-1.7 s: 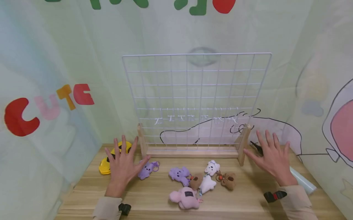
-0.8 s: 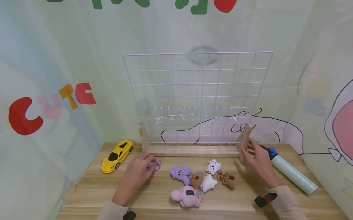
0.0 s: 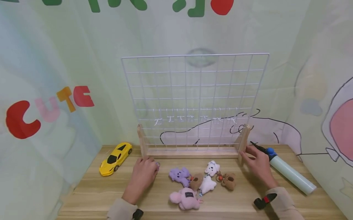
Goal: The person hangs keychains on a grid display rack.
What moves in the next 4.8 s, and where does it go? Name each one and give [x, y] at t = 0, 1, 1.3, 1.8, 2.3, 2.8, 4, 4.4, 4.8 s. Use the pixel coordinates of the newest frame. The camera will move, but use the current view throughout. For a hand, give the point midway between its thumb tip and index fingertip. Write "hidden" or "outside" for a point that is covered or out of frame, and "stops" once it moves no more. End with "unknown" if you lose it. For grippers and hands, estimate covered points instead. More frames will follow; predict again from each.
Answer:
purple plush keychain: hidden [156, 171] [154, 167] [156, 162] [157, 144] [156, 136] [160, 134] stops
left hand: [151, 168] [152, 167] [150, 163] [150, 153] [147, 136] [143, 127] [147, 125] [154, 140] [176, 164]

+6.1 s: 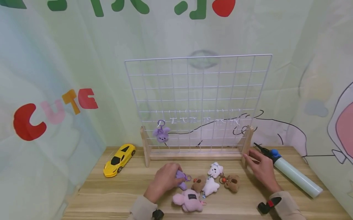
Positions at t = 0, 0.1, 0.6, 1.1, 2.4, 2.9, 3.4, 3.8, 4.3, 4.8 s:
purple plush keychain: [181, 179] [181, 179] [181, 176] [176, 174] [179, 142] [175, 138] [178, 136] [181, 136] [177, 136] [176, 136]
left hand: [176, 176] [176, 176] [178, 169] [175, 157] [167, 127] [164, 125] [166, 124] [166, 123] [166, 128] [178, 160]

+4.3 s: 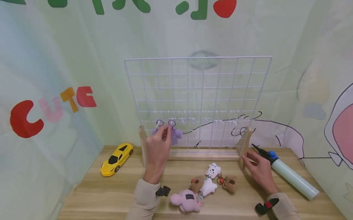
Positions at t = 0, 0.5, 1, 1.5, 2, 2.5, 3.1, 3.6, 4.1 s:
left hand: [165, 127] [177, 160] [187, 178] [189, 180] [188, 180] [183, 177] [176, 174] [176, 175] [176, 171]

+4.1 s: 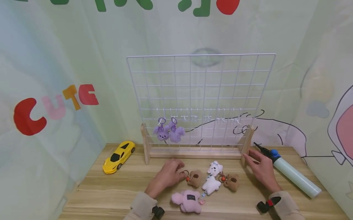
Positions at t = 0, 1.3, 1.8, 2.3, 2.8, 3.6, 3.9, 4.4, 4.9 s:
brown plush keychain: [195, 179] [195, 178] [189, 173] [196, 162] [191, 145] [186, 137] [186, 137] [188, 134] [188, 134]
left hand: [178, 169] [179, 170] [179, 159] [185, 149] [182, 130] [177, 121] [177, 121] [180, 139] [186, 172]

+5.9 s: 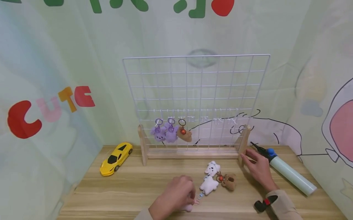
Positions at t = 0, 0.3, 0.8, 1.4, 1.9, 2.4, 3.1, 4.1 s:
pink plush keychain: [188, 207] [187, 206] [187, 191] [191, 170] [197, 152] [201, 137] [204, 131] [195, 132]
left hand: [187, 200] [185, 197] [185, 181] [183, 163] [183, 146] [184, 130] [186, 125] [182, 133]

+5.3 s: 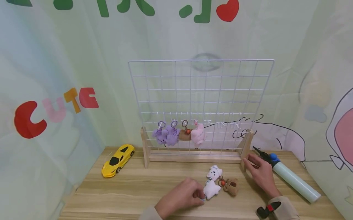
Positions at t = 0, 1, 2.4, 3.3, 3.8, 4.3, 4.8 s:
white plush keychain: [212, 189] [212, 190] [199, 178] [200, 166] [203, 158] [208, 149] [216, 145]
left hand: [196, 199] [195, 196] [193, 169] [191, 156] [194, 147] [202, 139] [204, 131]

